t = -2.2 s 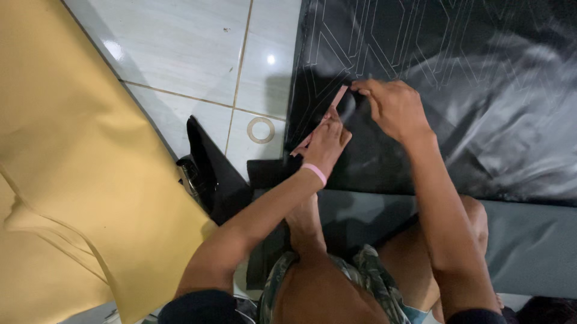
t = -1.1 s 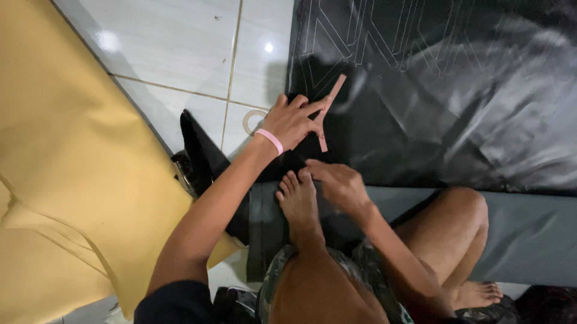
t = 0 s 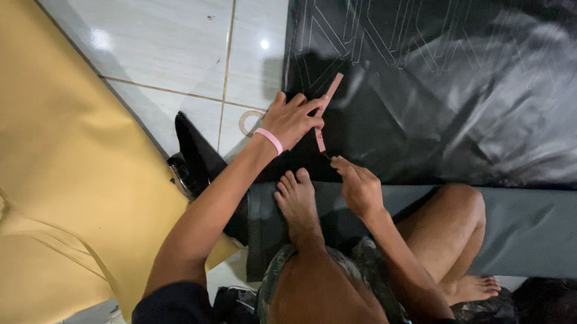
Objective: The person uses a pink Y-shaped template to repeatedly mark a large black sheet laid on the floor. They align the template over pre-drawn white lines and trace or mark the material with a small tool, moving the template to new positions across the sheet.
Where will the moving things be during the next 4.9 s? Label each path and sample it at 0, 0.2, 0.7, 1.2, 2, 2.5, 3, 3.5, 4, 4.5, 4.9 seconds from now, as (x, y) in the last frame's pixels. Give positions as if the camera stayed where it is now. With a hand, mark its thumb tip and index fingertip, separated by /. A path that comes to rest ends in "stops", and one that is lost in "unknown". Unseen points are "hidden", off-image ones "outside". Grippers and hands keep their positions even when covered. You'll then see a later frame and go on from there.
pink Y-shaped template: (317, 117) (318, 116) (300, 114) (355, 112) (362, 105) (363, 104) (363, 103) (362, 101) (360, 100) (358, 100) (356, 104)
small thin marking pen: (328, 157) (330, 155) (372, 149) (387, 147) (412, 144) (412, 145) (412, 143) (412, 142) (410, 141) (408, 140) hidden
left hand: (305, 128)/(315, 128) (301, 129)/(316, 127) (278, 112)/(277, 112) (344, 120)/(346, 96) (343, 132)/(362, 90) (345, 132)/(363, 89) (345, 132)/(362, 89) (345, 132)/(362, 87) (344, 131)/(360, 86) (341, 135)/(358, 86) (353, 114)/(360, 89)
right hand: (343, 169)/(336, 163) (348, 165)/(340, 159) (387, 166)/(382, 161) (357, 146)/(381, 118) (345, 138)/(383, 99) (343, 137)/(382, 97) (343, 137)/(381, 97) (342, 135)/(379, 95) (340, 133)/(377, 94) (339, 134)/(377, 93) (384, 113)/(413, 95)

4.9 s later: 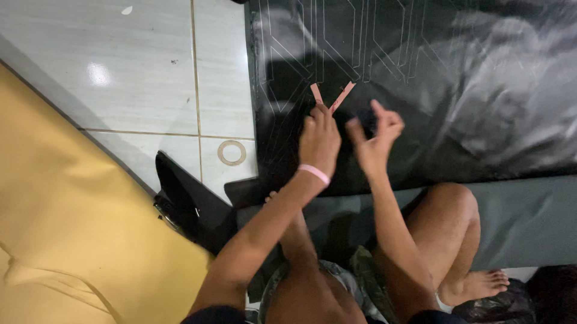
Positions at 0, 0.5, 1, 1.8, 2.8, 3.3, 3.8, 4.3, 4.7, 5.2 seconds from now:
pink Y-shaped template: (326, 116) (322, 114) (322, 118) (335, 113) (333, 113) (332, 112) (302, 102) (366, 132) (363, 126) (360, 123)
small thin marking pen: hidden hidden hidden hidden hidden (320, 162) (378, 151) (401, 155) (419, 158) (418, 154)
left hand: (326, 125)/(327, 102) (340, 129)/(347, 119) (322, 144)/(334, 119) (322, 121)/(330, 107) (327, 119)/(355, 88) (324, 115)/(358, 84) (302, 100)/(303, 94) (360, 137)/(354, 127) (341, 135)/(352, 108) (339, 150)/(362, 118)
right hand: (353, 120)/(377, 100) (312, 155)/(303, 154) (335, 129)/(320, 126) (351, 121)/(342, 111) (353, 145)/(344, 127) (341, 179)/(330, 173) (394, 165)/(388, 162) (387, 151)/(390, 140) (368, 161)/(373, 140) (365, 159)/(368, 141)

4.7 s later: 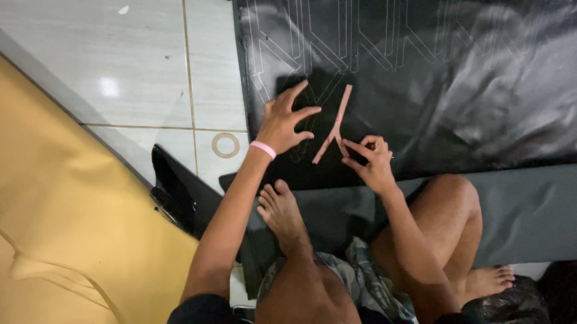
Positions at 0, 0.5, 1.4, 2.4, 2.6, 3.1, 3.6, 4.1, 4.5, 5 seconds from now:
left hand: (314, 138)/(322, 111) (313, 153)/(333, 120) (316, 127)/(332, 115) (313, 141)/(331, 121) (313, 141)/(330, 121) (313, 141)/(330, 122) (313, 142)/(330, 123) (312, 141)/(331, 121) (318, 134)/(331, 113) (319, 159)/(338, 135)
right hand: (343, 163)/(346, 142) (340, 161)/(342, 142) (341, 160)/(342, 142) (340, 160)/(341, 142) (340, 161)/(340, 142) (340, 161)/(340, 143) (340, 161)/(340, 143) (340, 162)/(339, 143) (339, 161)/(339, 141) (328, 161)/(304, 159)

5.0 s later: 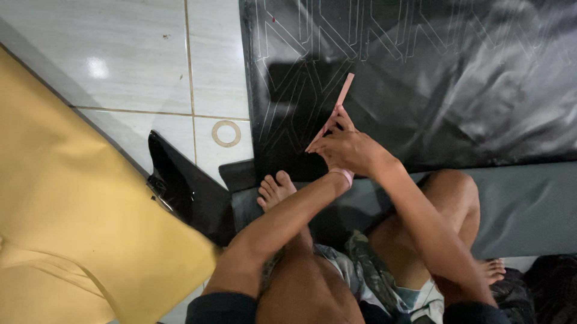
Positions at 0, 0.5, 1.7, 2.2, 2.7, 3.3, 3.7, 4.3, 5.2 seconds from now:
pink Y-shaped template: (334, 116) (336, 116) (338, 117) (337, 118) (340, 117) (336, 116) (274, 109) (386, 109) (391, 100)
small thin marking pen: hidden hidden (352, 159) (319, 158) (352, 130) (356, 149) (422, 153) (432, 144) (447, 130)
left hand: (325, 150)/(346, 127) (314, 145)/(342, 120) (316, 144)/(337, 137) (313, 144)/(336, 138) (317, 143)/(341, 128) (313, 143)/(337, 135) (279, 113)/(280, 106) (355, 131)/(355, 116) (377, 135)/(386, 93)
right hand: (336, 153)/(312, 149) (347, 147)/(326, 137) (371, 175)/(358, 163) (342, 173)/(330, 162) (368, 143)/(358, 135) (371, 161)/(365, 156) (445, 180)/(437, 170) (431, 161)/(441, 145) (376, 135)/(404, 94)

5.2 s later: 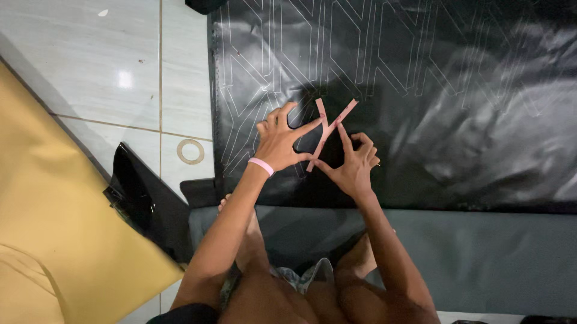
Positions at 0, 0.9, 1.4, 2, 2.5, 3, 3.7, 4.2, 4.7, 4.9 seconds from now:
pink Y-shaped template: (326, 131) (324, 131) (325, 130) (323, 131) (322, 131) (318, 131) (320, 132) (319, 132) (315, 134) (309, 132)
small thin marking pen: (378, 164) (376, 164) (377, 165) (376, 166) (375, 165) hidden hidden (316, 102) (333, 103) (339, 103)
left hand: (313, 164)/(320, 124) (312, 163)/(318, 123) (311, 164)/(318, 123) (308, 166)/(316, 124) (304, 173)/(315, 122) (308, 163)/(322, 146) (303, 165)/(326, 147) (326, 146)/(324, 136) (307, 137)/(320, 124) (303, 138)/(323, 115)
right hand: (315, 164)/(340, 127) (312, 165)/(337, 125) (313, 163)/(338, 127) (311, 166)/(337, 126) (310, 165)/(337, 127) (332, 138)/(321, 130) (319, 143)/(310, 142) (337, 109)/(323, 99) (356, 126)/(342, 119) (360, 109)/(347, 103)

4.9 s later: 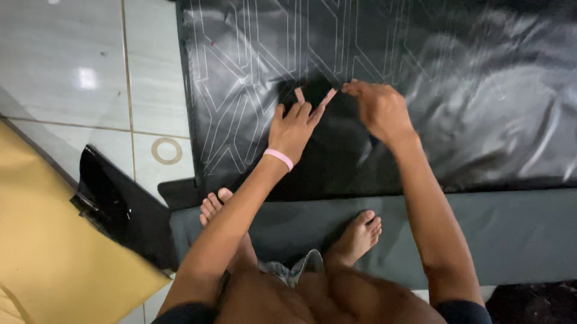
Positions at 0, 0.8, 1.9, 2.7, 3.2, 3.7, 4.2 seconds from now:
pink Y-shaped template: (308, 121) (313, 121) (325, 133) stops
small thin marking pen: (341, 89) (295, 170) hidden (385, 160) stops
left hand: (302, 126)/(322, 103) (298, 154)/(328, 105) (327, 130)/(322, 128) (306, 163)/(330, 124) stops
right hand: (362, 95)/(349, 88) (313, 187)/(301, 179) (371, 171)/(368, 166) (330, 169)/(333, 147) stops

